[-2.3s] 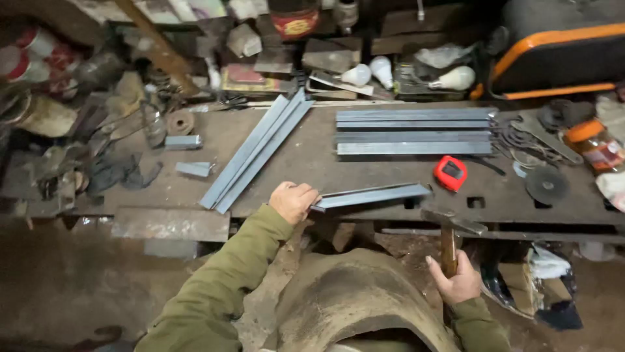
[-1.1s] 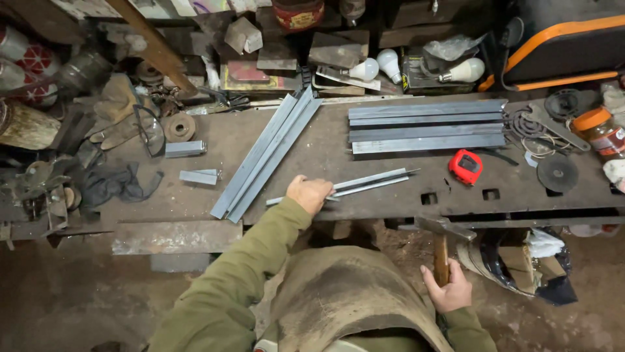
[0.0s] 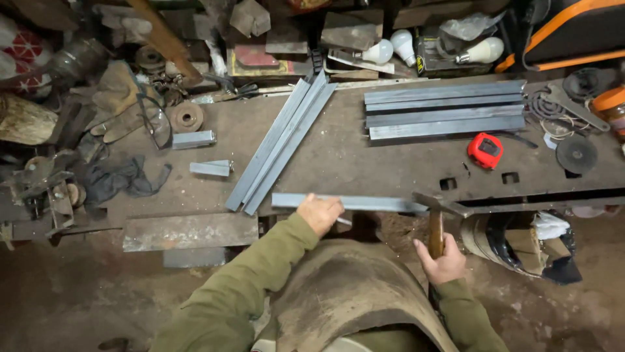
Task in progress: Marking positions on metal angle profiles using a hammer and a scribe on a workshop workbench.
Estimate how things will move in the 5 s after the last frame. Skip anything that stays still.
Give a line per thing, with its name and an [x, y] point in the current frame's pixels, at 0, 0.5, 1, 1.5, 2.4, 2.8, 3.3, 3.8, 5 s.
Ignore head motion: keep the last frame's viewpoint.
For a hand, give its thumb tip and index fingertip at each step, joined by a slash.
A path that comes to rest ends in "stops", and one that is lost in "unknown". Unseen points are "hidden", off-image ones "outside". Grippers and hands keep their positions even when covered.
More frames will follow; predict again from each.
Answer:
wooden-handled hammer: [436, 227] [458, 227] [484, 224] [493, 196] [485, 195] [516, 246] [500, 277] [492, 277] [497, 198]
small steel scribe punch: [343, 221] [342, 227] [389, 223] [424, 219] [434, 192] [433, 191] [433, 194] [437, 191] [438, 191]
gray metal angle profile: [350, 203] [350, 206] [395, 203] [428, 202] stops
left hand: [335, 213]/[339, 210] [338, 217]/[339, 214] [380, 214]/[383, 213] [416, 214]/[420, 212] [447, 193]/[442, 192] stops
right hand: [417, 243]/[433, 238] [431, 237]/[446, 237] [458, 229]/[471, 234] [466, 209]/[484, 208] [460, 211]/[480, 206] [494, 253]/[498, 251] [490, 292]/[494, 286] [482, 293]/[490, 284] [472, 211]/[490, 208]

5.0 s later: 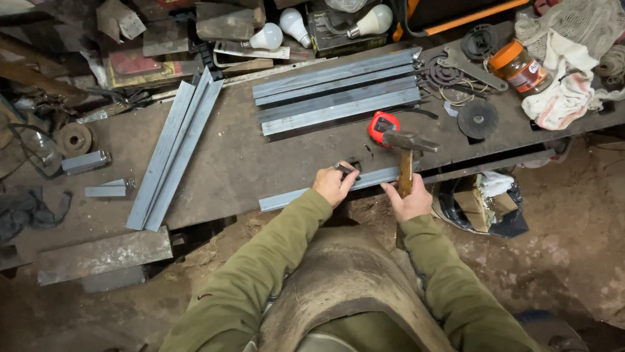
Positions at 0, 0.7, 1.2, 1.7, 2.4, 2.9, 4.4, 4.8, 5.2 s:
wooden-handled hammer: [406, 168] [406, 168] [429, 196] [424, 221] [406, 171] [405, 168] [379, 207] [357, 218] [379, 199]
small steel scribe punch: [347, 171] [346, 171] [366, 188] [368, 185] [353, 180] [293, 191] [324, 197] [328, 193] [330, 192]
left hand: [356, 173]/[353, 171] [357, 174]/[353, 172] [371, 185]/[362, 184] [371, 189]/[366, 184] [362, 179]/[358, 178] [302, 189]/[302, 187] [326, 195]/[320, 194] stops
right hand: [384, 185]/[402, 179] [385, 186]/[403, 179] [419, 217]/[430, 199] [417, 244]/[431, 211] [376, 193]/[403, 185] [375, 189]/[400, 182] [382, 232]/[386, 209] [361, 244]/[364, 215] [363, 219]/[380, 202]

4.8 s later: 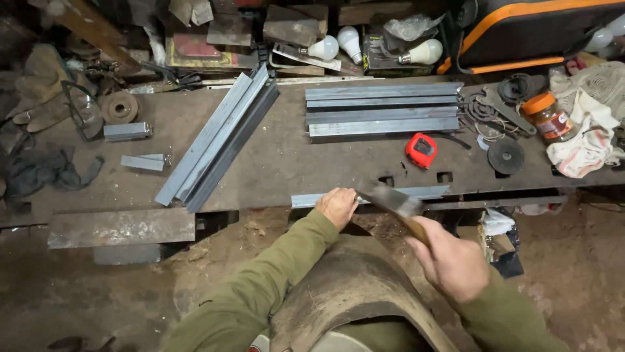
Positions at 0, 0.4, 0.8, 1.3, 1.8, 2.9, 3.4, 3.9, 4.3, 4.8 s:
wooden-handled hammer: [408, 220] [413, 210] [394, 186] [403, 185] [407, 187] [408, 183] [411, 183] [387, 210] [359, 224] [391, 217]
small steel scribe punch: [358, 199] [360, 198] [309, 184] [291, 198] [299, 198] [300, 197] [314, 204] [322, 207] [325, 205] [322, 213]
gray metal angle profile: [369, 197] [369, 197] [372, 196] [375, 196] [380, 198] [381, 196] [383, 196] [376, 202] stops
left hand: [356, 203]/[353, 196] [359, 202]/[354, 200] [321, 182]/[321, 182] [298, 196]/[301, 195] [307, 197]/[308, 195] [310, 197]/[311, 194] [322, 203]/[317, 197] [324, 210]/[323, 202] [324, 208]/[322, 196] [318, 205]/[324, 195]
right hand: [408, 244]/[415, 217] [395, 227]/[414, 213] [375, 206]/[399, 198] [382, 203]/[400, 198] [383, 206]/[402, 199] [384, 204]/[404, 196] [387, 204]/[408, 194] [389, 232]/[392, 212] [366, 247]/[369, 222] [375, 236]/[392, 216]

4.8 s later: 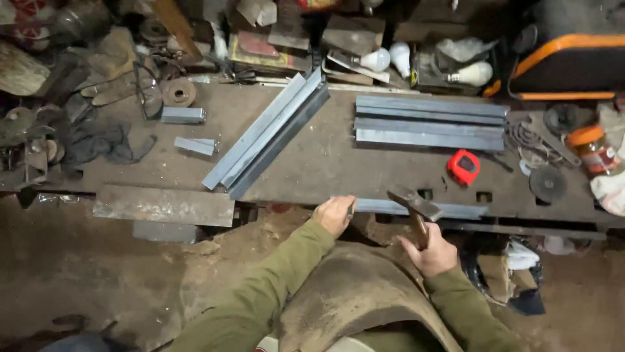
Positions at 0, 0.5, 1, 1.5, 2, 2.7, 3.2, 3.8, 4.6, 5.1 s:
wooden-handled hammer: [418, 224] [422, 204] [420, 205] [439, 222] [458, 240] [475, 245] [486, 251] [457, 208] [464, 204] [453, 202]
small steel scribe punch: [350, 211] [309, 189] [340, 215] [261, 167] hidden hidden hidden hidden [335, 204] [420, 204]
gray metal angle profile: [410, 208] [412, 209] [397, 193] [284, 118] [282, 127] stops
gray metal angle profile: [430, 140] [430, 140] [430, 140] [430, 140] [430, 140] [437, 144] [411, 169] [375, 205] [395, 206] [374, 207]
left hand: [346, 203]/[354, 194] [310, 186]/[317, 183] [339, 216]/[340, 205] [262, 164]/[249, 152] [393, 158]/[399, 151] [397, 144]/[402, 138] [365, 176]/[372, 163] [333, 210]/[334, 210] [347, 195]/[348, 193] [431, 207]/[429, 207]
right hand: [400, 241]/[420, 224] [408, 219]/[423, 209] [412, 218]/[431, 202] [426, 237]/[438, 226] [447, 256]/[459, 244] [465, 260]/[475, 249] [466, 259]/[480, 256] [432, 221]/[449, 216] [437, 218]/[452, 212] [431, 217]/[447, 212]

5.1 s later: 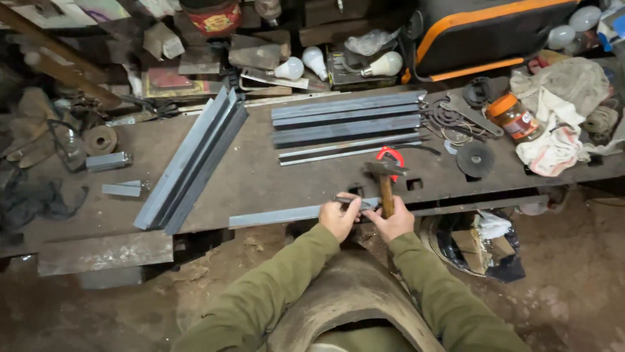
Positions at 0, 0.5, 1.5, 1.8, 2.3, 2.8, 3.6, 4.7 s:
wooden-handled hammer: [386, 192] [385, 189] [389, 187] [390, 187] [391, 191] [362, 226] [373, 196] [377, 188]
small steel scribe punch: [350, 201] [304, 205] [312, 203] [312, 202] [330, 211] [323, 205] [311, 195] [283, 205]
gray metal angle profile: [306, 213] [307, 212] [311, 210] [312, 209] [310, 211] [313, 210] [313, 210] [323, 206]
left hand: [359, 202]/[359, 202] [308, 203]/[311, 202] [317, 202]/[316, 201] [317, 202]/[316, 201] [335, 208]/[330, 204] [336, 211]/[336, 202] [319, 194]/[322, 194] [292, 205]/[291, 204]
right hand: [367, 211]/[383, 202] [364, 210]/[382, 204] [369, 207]/[387, 201] [369, 206]/[387, 198] [374, 211]/[391, 199] [371, 251]/[374, 231] [357, 219]/[378, 208] [362, 209]/[379, 201]

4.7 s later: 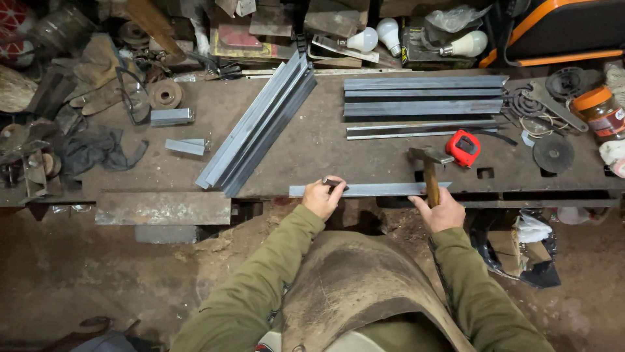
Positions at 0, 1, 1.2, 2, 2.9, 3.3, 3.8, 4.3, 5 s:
wooden-handled hammer: [431, 179] [392, 213] [387, 205] [399, 180] [403, 179] [404, 180] [372, 191] [355, 213] [407, 177]
small steel scribe punch: [334, 183] [351, 194] [350, 195] [294, 170] [297, 186] [299, 187] [314, 192] [317, 192] [261, 185]
left hand: [343, 184]/[342, 183] [353, 197]/[351, 186] [354, 196]/[351, 185] [309, 170]/[312, 173] [304, 185]/[305, 184] [306, 185]/[306, 185] [317, 191]/[312, 189] [318, 195]/[311, 190] [270, 179]/[275, 180]
right hand: [411, 198]/[429, 192] [401, 235]/[402, 214] [399, 232]/[401, 209] [383, 202]/[402, 191] [390, 199]/[409, 188] [390, 200]/[409, 188] [381, 208]/[383, 192] [353, 227]/[347, 199] [390, 198]/[404, 188]

